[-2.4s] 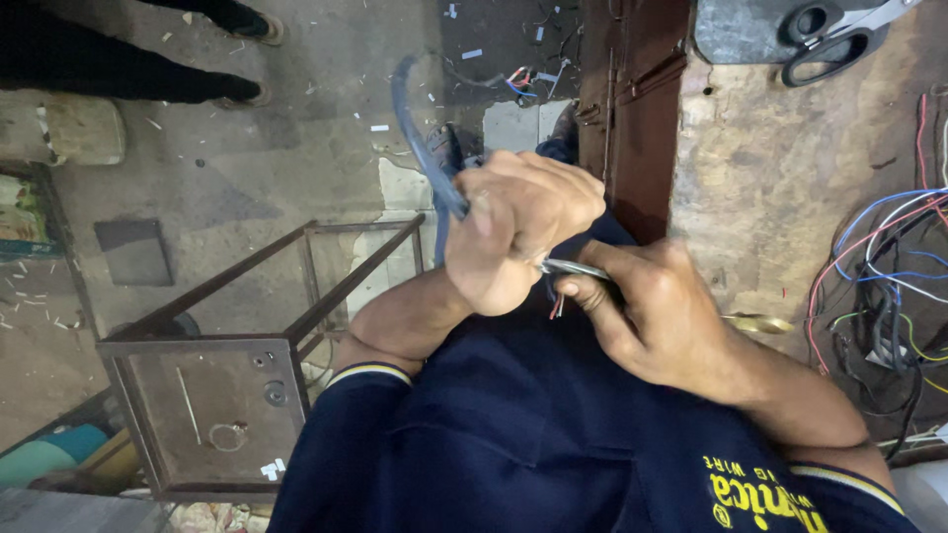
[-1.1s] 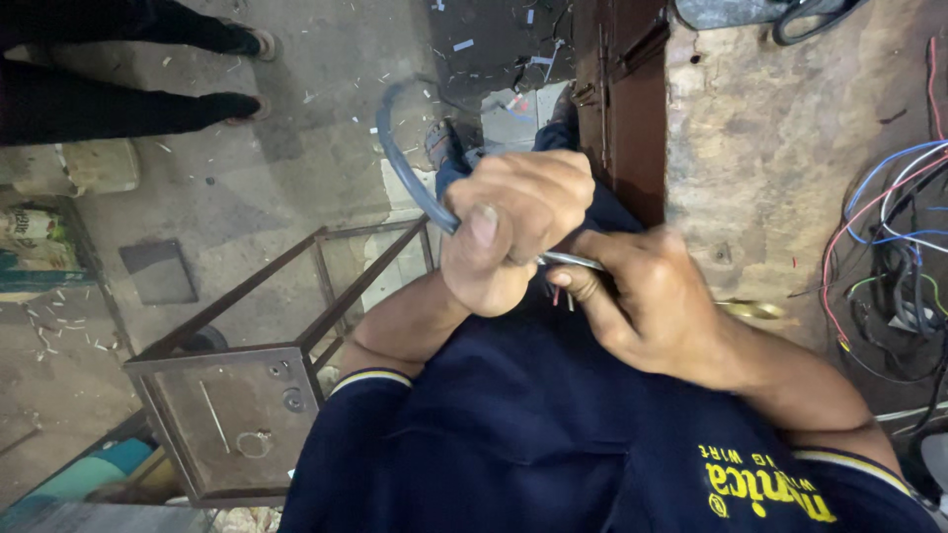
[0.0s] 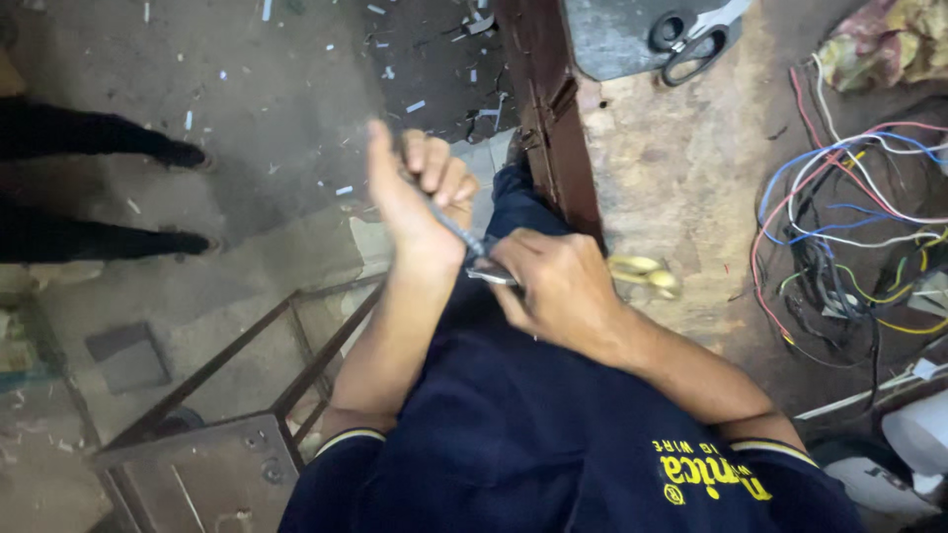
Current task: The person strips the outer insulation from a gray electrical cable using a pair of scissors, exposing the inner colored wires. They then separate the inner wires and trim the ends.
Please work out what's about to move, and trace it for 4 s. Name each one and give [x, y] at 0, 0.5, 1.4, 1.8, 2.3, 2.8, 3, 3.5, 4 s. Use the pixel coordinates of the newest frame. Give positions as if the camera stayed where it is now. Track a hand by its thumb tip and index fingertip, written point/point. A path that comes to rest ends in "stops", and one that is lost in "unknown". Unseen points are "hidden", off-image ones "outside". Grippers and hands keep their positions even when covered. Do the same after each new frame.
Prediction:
gray electrical cable: [430, 204] [432, 202] [411, 222] [383, 210] [366, 204] [384, 203] [389, 202] [398, 204] [400, 215]
gold-handled scissors: [570, 271] [574, 276] [592, 269] [588, 260] [584, 298] [587, 299] stops
left hand: [369, 121]/[415, 170] [374, 130]/[419, 174] [344, 159]/[405, 220] [323, 186]/[407, 240] [351, 236]/[424, 259] [376, 234]/[429, 258] [389, 228]/[437, 257] [408, 213]/[453, 257] [425, 226]/[454, 263]
right hand: [496, 281]/[503, 269] [488, 274]/[503, 268] [596, 242]/[551, 231] [573, 269]/[565, 282] [526, 303]/[534, 316] [526, 302]/[539, 312] [527, 302]/[542, 309] [523, 293]/[528, 295] [516, 290]/[533, 279]

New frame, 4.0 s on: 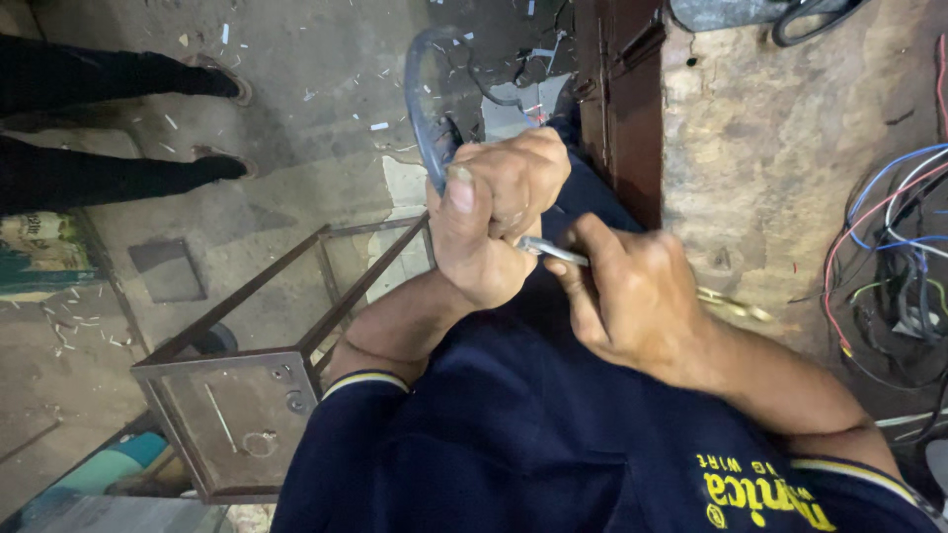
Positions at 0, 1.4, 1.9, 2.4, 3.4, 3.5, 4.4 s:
gray electrical cable: [432, 166] [449, 173] [469, 175] [484, 195] [506, 211] [497, 216] [491, 149]
gold-handled scissors: [644, 278] [639, 281] [647, 285] [656, 292] [664, 294] [667, 297] [650, 253]
left hand: [461, 185]/[490, 227] [493, 205]/[510, 231] [496, 207]/[514, 252] [527, 234]/[527, 262] [560, 258]/[556, 287] [554, 259]/[547, 277] [451, 63]/[480, 101]
right hand: [556, 258]/[577, 248] [549, 256]/[566, 252] [563, 279]/[575, 292] [554, 280]/[564, 273] [568, 289]/[583, 297] [564, 296]/[580, 302] [572, 235]/[579, 223]

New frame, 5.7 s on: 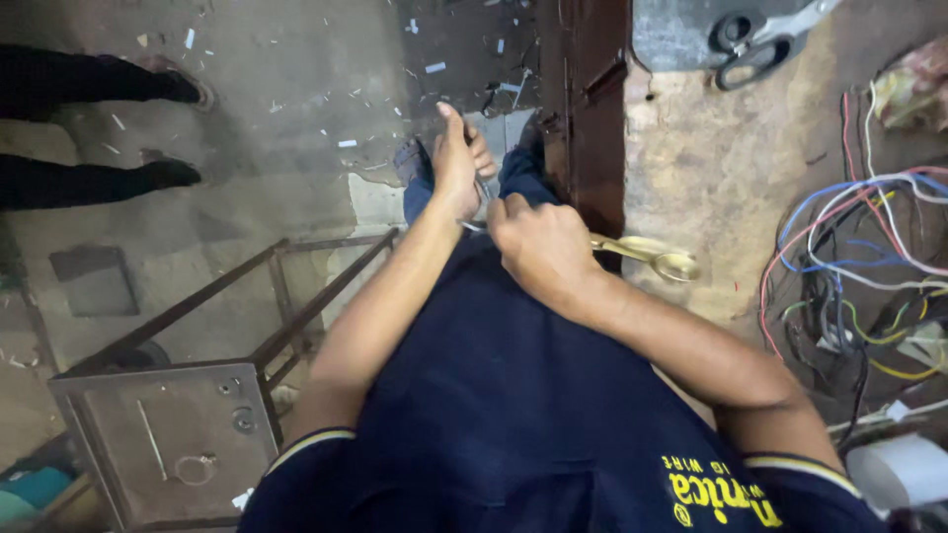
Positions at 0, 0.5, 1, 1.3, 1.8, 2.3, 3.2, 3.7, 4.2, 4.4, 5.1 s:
gray electrical cable: [478, 181] [423, 97] [399, 156] [390, 147] [387, 174] [427, 167] [342, 204] [390, 218] [417, 234] [388, 242] [454, 244]
gold-handled scissors: [585, 241] [568, 236] [723, 255] [730, 235] [626, 301] [634, 303] [604, 298] [624, 303] [638, 313] [624, 310] [640, 315]
left hand: [442, 103]/[470, 135] outside/[420, 102] [314, 38]/[394, 160] [308, 47]/[399, 171] [311, 210]/[407, 247] [377, 209]/[441, 250] [324, 250]/[425, 260] [378, 277]/[450, 285] [408, 296]/[463, 298] [394, 318]/[455, 313] [447, 319]/[477, 309]
right hand: [512, 233]/[512, 225] [504, 247]/[520, 243] [744, 256]/[713, 202] [780, 227]/[758, 192] [564, 304]/[551, 297] [559, 293]/[554, 290] [526, 282]/[541, 279] [542, 305]/[538, 297] [545, 305]/[559, 301] [536, 306]/[555, 298] [546, 312]/[558, 315]

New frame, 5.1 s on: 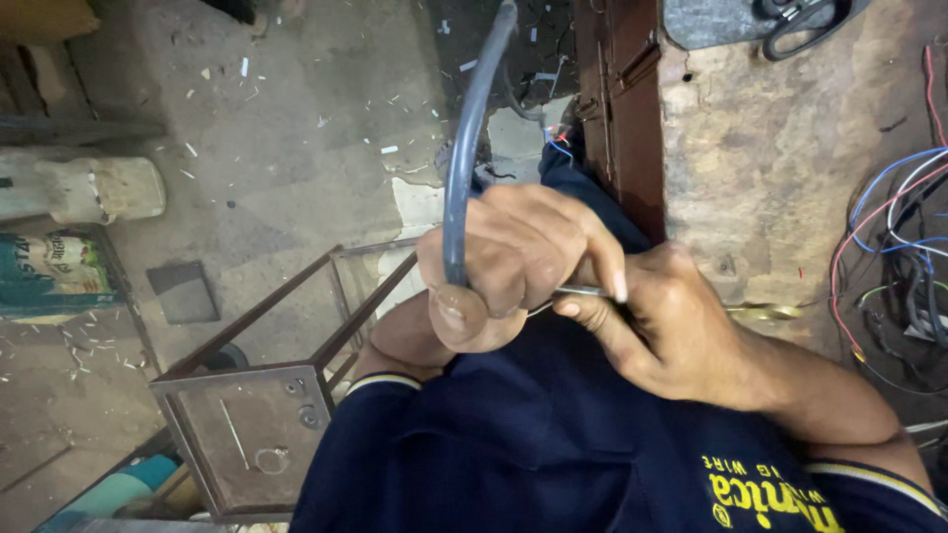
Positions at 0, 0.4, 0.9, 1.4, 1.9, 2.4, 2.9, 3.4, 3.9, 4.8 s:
gray electrical cable: [455, 237] [471, 232] [458, 217] [508, 206] [473, 205] [382, 149] [436, 152] [512, 182] [503, 182] [541, 200]
gold-handled scissors: [667, 303] [676, 304] [652, 296] [663, 295] [649, 286] [769, 233] [665, 274] [637, 289] [633, 283] [646, 289]
left hand: [441, 313]/[487, 302] [455, 291]/[491, 301] [434, 276]/[468, 296] [491, 247]/[507, 278] [461, 253]/[488, 277] [337, 153]/[403, 223] [392, 167]/[431, 232] [482, 210]/[478, 265] [483, 223]/[518, 257] [499, 267]/[519, 280]
right hand: [567, 303]/[580, 306] [573, 301]/[577, 294] [569, 302]/[570, 292] [563, 293]/[582, 296] [545, 278]/[557, 273] [790, 208]/[755, 211] [627, 284]/[639, 291] [564, 296]/[571, 283] [560, 281]/[569, 272] [566, 296]/[568, 284]

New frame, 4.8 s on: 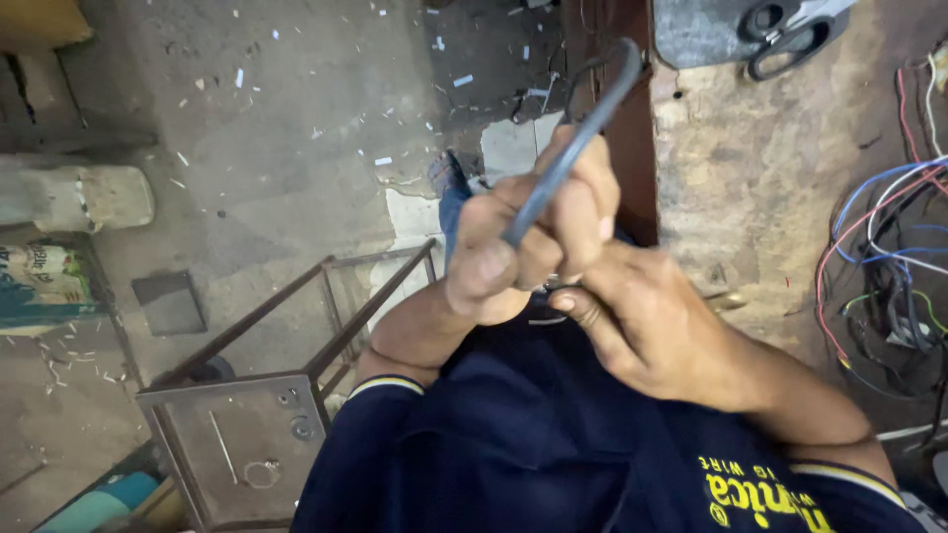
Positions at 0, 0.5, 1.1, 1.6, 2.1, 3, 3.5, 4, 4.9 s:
gray electrical cable: [536, 204] [521, 213] [565, 226] [567, 213] [466, 165] [476, 151] [495, 163] [485, 194] [508, 214]
gold-handled scissors: [637, 292] [634, 297] [637, 307] [669, 317] [654, 287] [786, 300] stops
left hand: [497, 266]/[515, 283] [481, 271]/[497, 287] [530, 283]/[543, 301] [546, 279]/[550, 287] [444, 198]/[484, 235] [421, 62]/[458, 126] [534, 168]/[502, 146] [524, 227]/[507, 182] [505, 238]/[500, 222]
right hand: [559, 300]/[561, 289] [560, 314]/[561, 304] [563, 310]/[571, 298] [573, 314]/[575, 250] [591, 273]/[602, 260] [561, 245]/[576, 223] [555, 229]/[556, 222] [540, 246]/[535, 243] [577, 215]/[573, 247]

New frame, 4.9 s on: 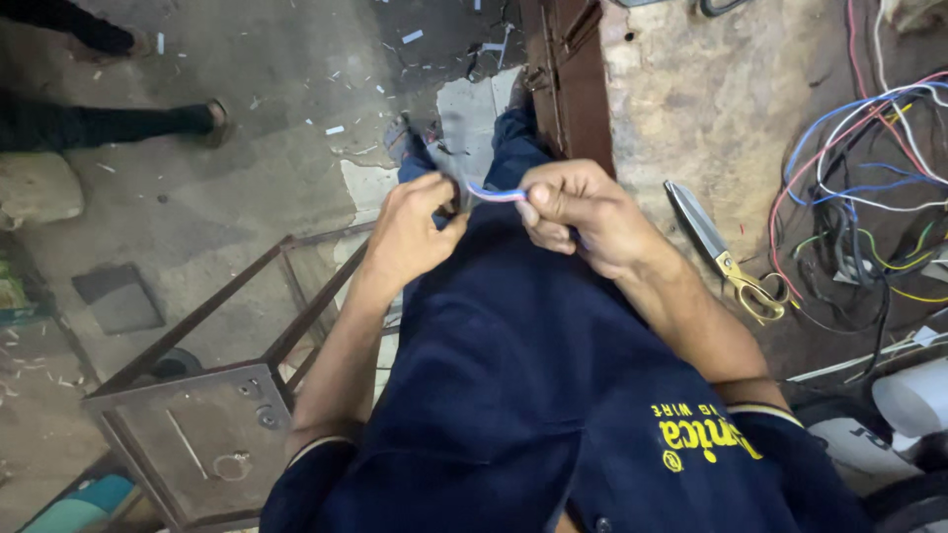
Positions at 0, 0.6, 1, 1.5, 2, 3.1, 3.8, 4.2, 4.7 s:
gray electrical cable: [467, 190] [473, 51] outside outside outside outside outside [346, 32] [449, 119]
gold-handled scissors: [726, 262] [726, 262] [726, 262] [726, 262] [726, 262] [730, 274] [670, 232] [666, 222] [493, 148]
left hand: [467, 215]/[461, 199] [446, 175]/[450, 178] [424, 42]/[452, 75] [432, 80]/[452, 113] [490, 15]/outside outside/[409, 35] outside/[366, 48] outside/[336, 80] [421, 84]/[426, 144]
right hand: [538, 187]/[536, 221] outside outside outside outside [728, 289]/[761, 267] [693, 265]/[676, 246] [683, 243]/[647, 254] [502, 257]/[530, 147]

